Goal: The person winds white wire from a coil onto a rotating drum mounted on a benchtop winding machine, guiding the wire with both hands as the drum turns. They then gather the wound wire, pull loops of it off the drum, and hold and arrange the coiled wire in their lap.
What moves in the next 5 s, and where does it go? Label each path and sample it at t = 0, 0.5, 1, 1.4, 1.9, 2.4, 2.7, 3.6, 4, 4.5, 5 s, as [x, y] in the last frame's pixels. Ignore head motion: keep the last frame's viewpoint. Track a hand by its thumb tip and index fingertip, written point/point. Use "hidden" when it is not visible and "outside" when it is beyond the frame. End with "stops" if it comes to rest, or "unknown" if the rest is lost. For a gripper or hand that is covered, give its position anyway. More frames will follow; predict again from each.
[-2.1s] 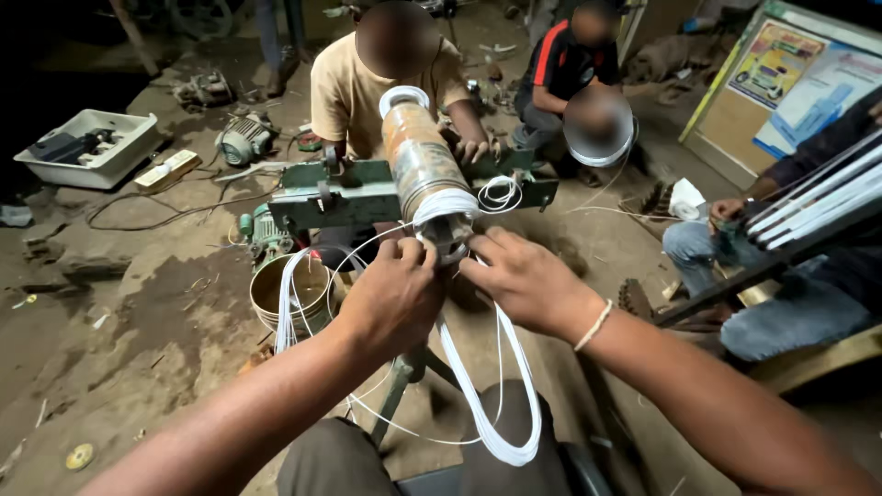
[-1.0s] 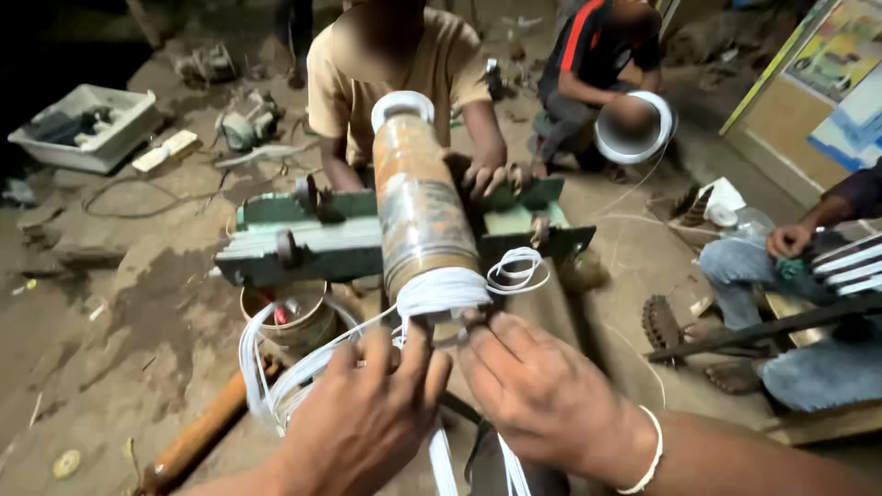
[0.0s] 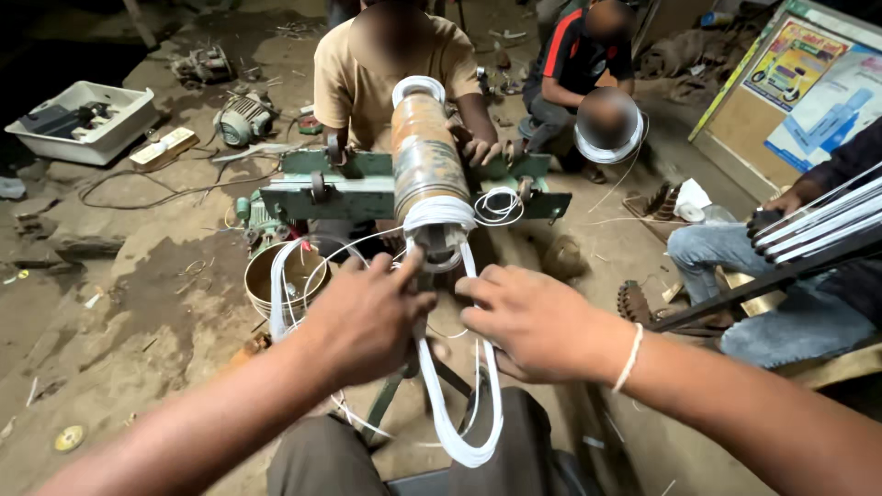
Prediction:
long looped white wire coil: [459, 379] [470, 385] [470, 369] [468, 361] [463, 343] [476, 341] [458, 340] [454, 326] [442, 267] [449, 284] [440, 267]
left hand: [442, 349]/[429, 300] [431, 344]/[416, 312] [412, 312]/[417, 268] [424, 333]/[425, 290] [418, 315]/[425, 268] [419, 319]/[431, 277] [416, 332]/[426, 277] [409, 319]/[421, 275] [426, 336]/[438, 283] [420, 319]/[435, 277] [418, 309]/[430, 273]
right hand: [494, 350]/[482, 321] [497, 358]/[480, 303] [490, 307]/[467, 274] [486, 326]/[476, 293] [484, 306]/[465, 275] [488, 288]/[484, 278] [495, 322]/[476, 291] [483, 294]/[463, 269] [481, 327]/[464, 289] [472, 304]/[461, 275] [463, 306]/[451, 266]

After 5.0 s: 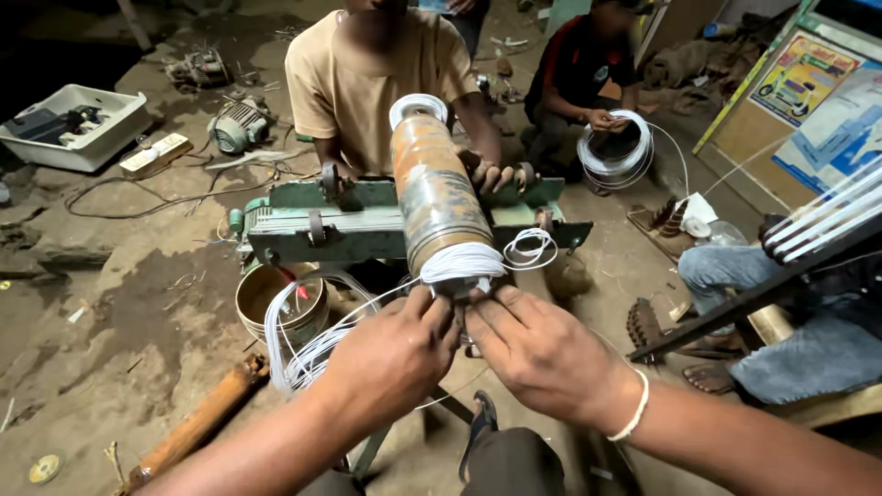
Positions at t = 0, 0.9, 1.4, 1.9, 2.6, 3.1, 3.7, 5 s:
thin white wedge strip: hidden hidden hidden hidden hidden [316, 207] hidden [554, 400]
left hand: [436, 352]/[448, 310] [445, 347]/[448, 325] [440, 340]/[431, 333] [381, 302]/[399, 269] [277, 216]/[281, 199] [258, 205]/[263, 189] [236, 333]/[251, 321] [457, 375]/[464, 322]
right hand: [489, 352]/[474, 306] [492, 335]/[477, 302] [485, 334]/[465, 309] [509, 349]/[497, 306] [452, 452]/[451, 423] [454, 466]/[455, 436] [504, 457]/[498, 441] [544, 451]/[549, 405]

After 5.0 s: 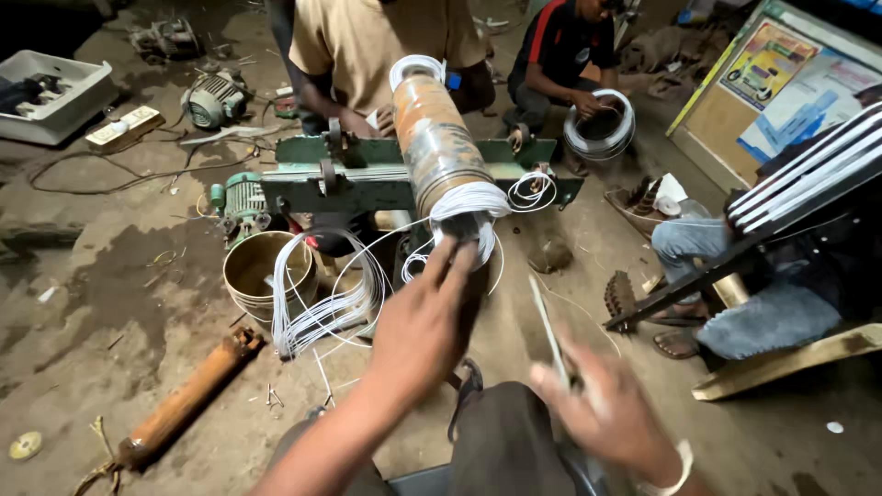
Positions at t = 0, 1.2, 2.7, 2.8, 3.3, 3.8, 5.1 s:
thin white wedge strip: [549, 331] [507, 239] hidden hidden [502, 239] hidden hidden
left hand: [462, 309]/[469, 258] [476, 296]/[482, 257] [489, 296]/[493, 268] [488, 295]/[492, 267] [474, 295]/[487, 251] [459, 297]/[472, 257] [452, 279]/[471, 246]
right hand: [540, 375]/[544, 336] [518, 274]/[514, 252] [513, 264]/[522, 269] [513, 258]/[520, 264] [535, 298]/[517, 251] [493, 253]/[498, 256] [474, 219]/[492, 165]

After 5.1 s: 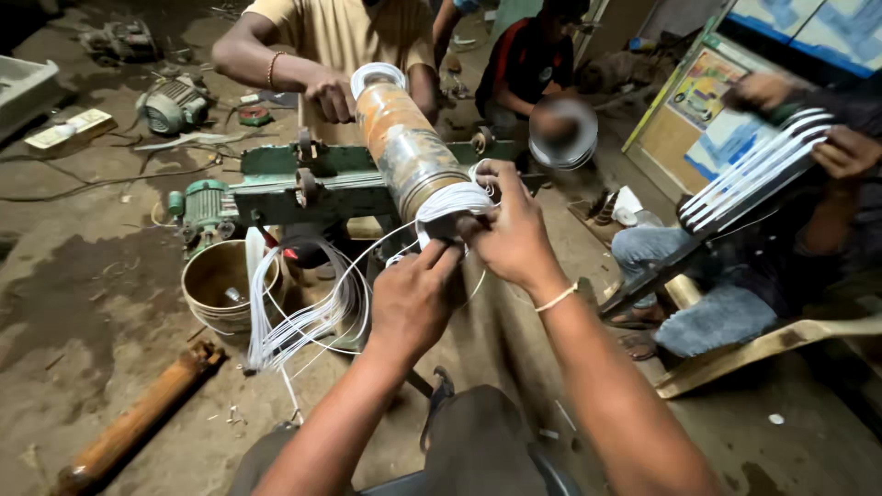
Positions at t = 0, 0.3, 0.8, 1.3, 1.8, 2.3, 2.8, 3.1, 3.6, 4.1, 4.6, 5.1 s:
long looped white wire coil: [427, 240] [427, 240] [427, 240] [460, 260] [456, 250] [472, 259] stops
thin white wedge strip: hidden hidden hidden hidden hidden hidden hidden [277, 178] [248, 240] [496, 421] [484, 441] [489, 443]
left hand: [440, 280]/[459, 248] [441, 285]/[458, 251] [446, 283]/[451, 255] [402, 295]/[426, 251] [428, 294]/[425, 272] [252, 193]/[259, 183] [256, 206]/[260, 180] [238, 169]/[247, 166] [257, 332]/[243, 324] [448, 480]/[447, 467] [434, 384]/[435, 365] [459, 415]/[453, 386]
right hand: [461, 221]/[477, 168] [469, 212]/[482, 170] [456, 202]/[494, 167] [444, 293]/[444, 252] [460, 283]/[454, 265] [501, 335]/[518, 308] [459, 352]/[472, 311] [452, 356]/[458, 325] [482, 398]/[480, 377] [471, 402]/[474, 388] [482, 436]/[467, 425] [498, 471]/[477, 430]

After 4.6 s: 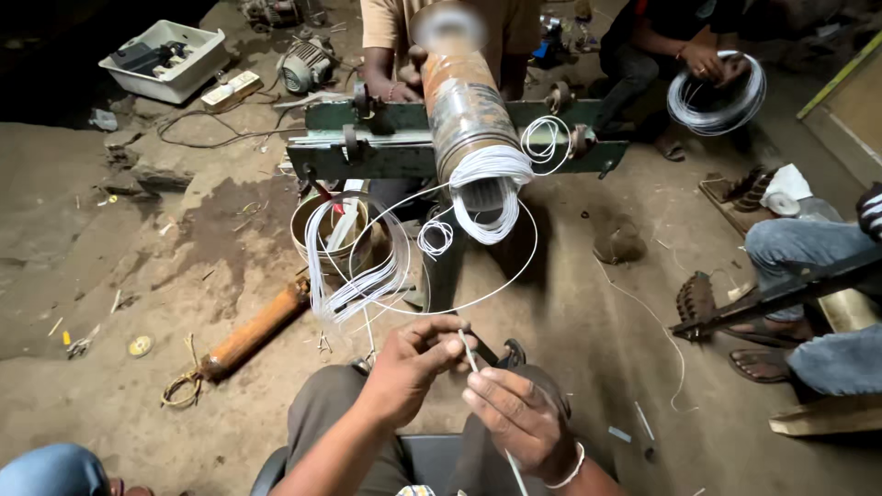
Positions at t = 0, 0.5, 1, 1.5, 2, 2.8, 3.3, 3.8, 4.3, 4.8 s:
thin white wedge strip: [493, 411] [500, 414] [544, 386] [520, 283] [515, 293] [486, 291] [465, 284] [487, 298] hidden hidden
left hand: [454, 344]/[463, 327] [464, 379]/[467, 350] [468, 337]/[465, 329] [420, 246]/[431, 218] [426, 233]/[426, 216] [433, 236]/[433, 218] [514, 110]/[521, 98] [503, 121]/[508, 110] [498, 117]/[503, 105] [489, 117]/[494, 115]
right hand: [493, 406]/[475, 391] [511, 444]/[498, 399] [522, 381]/[498, 346] [495, 245]/[496, 214] [480, 243]/[479, 227] [466, 231]/[479, 234] [462, 223]/[479, 238] [474, 276]/[488, 228] [465, 248]/[474, 213] [473, 249]/[473, 246]

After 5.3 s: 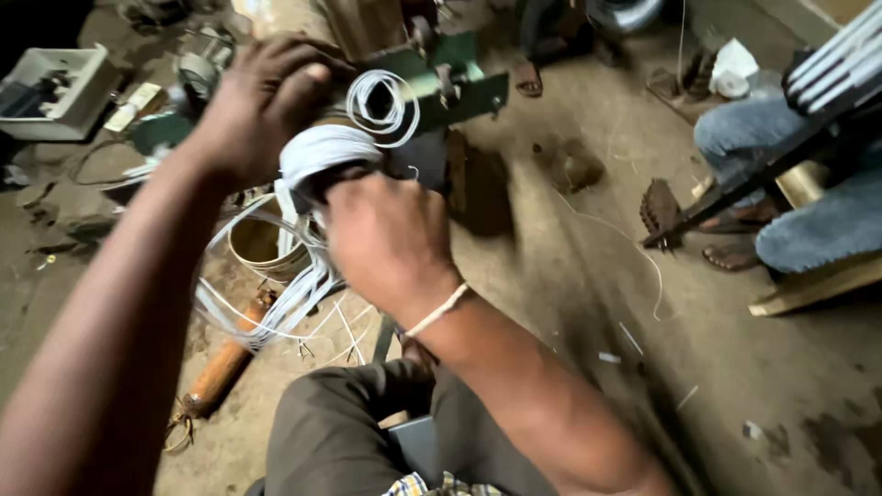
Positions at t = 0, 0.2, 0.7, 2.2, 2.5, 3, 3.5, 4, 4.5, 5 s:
long looped white wire coil: [296, 209] [296, 209] [296, 209] [356, 177] [350, 192] [346, 190] [339, 203] [343, 192] [359, 182] [343, 184]
left hand: [321, 77]/[333, 63] [327, 71]/[338, 50] [334, 65]/[351, 47] [354, 228]/[350, 225] [347, 243]/[359, 214] [348, 233]/[352, 209] [339, 277]/[347, 231] [353, 259]/[360, 225] [344, 249]/[354, 212] [334, 247]/[324, 207]
right hand: [337, 200]/[343, 213] [321, 248]/[316, 202] [351, 240]/[351, 207] [383, 224]/[370, 200] [431, 135]/[436, 106] [445, 112]/[417, 60] [372, 237]/[372, 213] [383, 235]/[359, 208] [405, 221]/[390, 203] [404, 210]/[391, 198]

